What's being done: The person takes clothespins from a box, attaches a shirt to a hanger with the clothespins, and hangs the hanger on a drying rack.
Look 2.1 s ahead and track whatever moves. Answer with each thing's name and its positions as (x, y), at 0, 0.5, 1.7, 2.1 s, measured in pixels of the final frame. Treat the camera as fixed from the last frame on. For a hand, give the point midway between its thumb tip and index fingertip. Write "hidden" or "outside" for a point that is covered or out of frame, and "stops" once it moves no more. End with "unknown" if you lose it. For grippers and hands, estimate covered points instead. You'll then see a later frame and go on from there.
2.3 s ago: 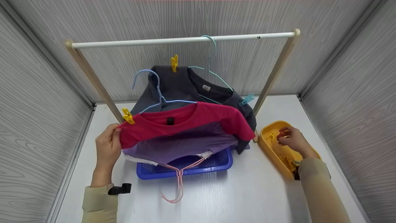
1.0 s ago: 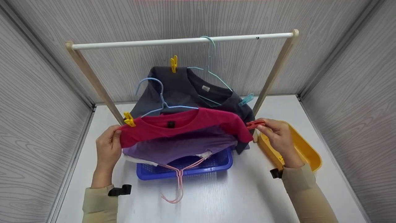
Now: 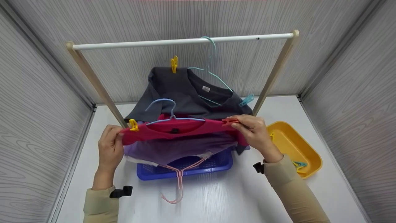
blue wire hanger: (173, 116) (174, 118) (178, 102) hidden
yellow clothespin: (134, 125) (134, 126) (144, 111) hidden
red clothespin: (230, 122) (227, 123) (231, 111) hidden
left hand: (123, 127) (124, 128) (132, 115) unknown
right hand: (227, 120) (223, 120) (237, 118) unknown

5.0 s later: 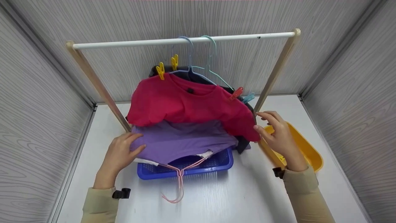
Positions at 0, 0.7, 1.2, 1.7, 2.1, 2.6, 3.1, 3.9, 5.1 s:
purple shirt: (181, 140) (181, 140) (181, 140) (181, 140) (181, 141) (182, 138) (181, 133) (186, 130) (185, 130)
pink wire hanger: (181, 172) (181, 172) (181, 172) (182, 171) (183, 170) (182, 156) (181, 139) (180, 131) (171, 102)
left hand: (142, 138) (140, 151) (141, 151) (143, 152) (142, 152) (140, 145) (138, 140) (127, 127) (125, 122)
right hand: (253, 118) (265, 122) (265, 125) (269, 128) (270, 128) (277, 128) stops

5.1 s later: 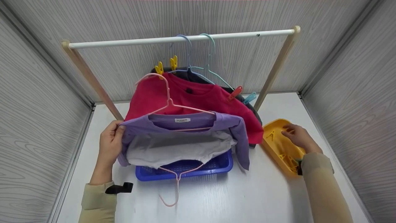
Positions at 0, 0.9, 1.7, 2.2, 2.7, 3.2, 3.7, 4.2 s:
yellow clothespin: (272, 136) (274, 139) (276, 144) (280, 139) (286, 132) (285, 132) (280, 132) (274, 129)
right hand: (279, 126) (270, 139) (272, 146) (277, 138) (279, 133) (277, 130) (274, 128) (271, 125)

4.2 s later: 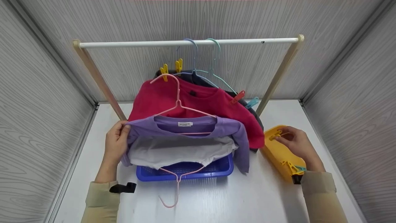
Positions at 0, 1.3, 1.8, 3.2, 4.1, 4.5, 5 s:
purple shirt: (187, 134) (187, 135) (186, 135) (203, 132) (205, 133) (170, 134) (182, 136)
pink wire hanger: (179, 103) (181, 104) (183, 104) (192, 113) (190, 115) (184, 115) (179, 113)
yellow clothespin: (276, 135) (256, 135) (213, 139) (153, 125) (148, 121) (143, 124) (138, 123)
right hand: (272, 131) (257, 131) (214, 135) (150, 121) (148, 132) (171, 134) (211, 124)

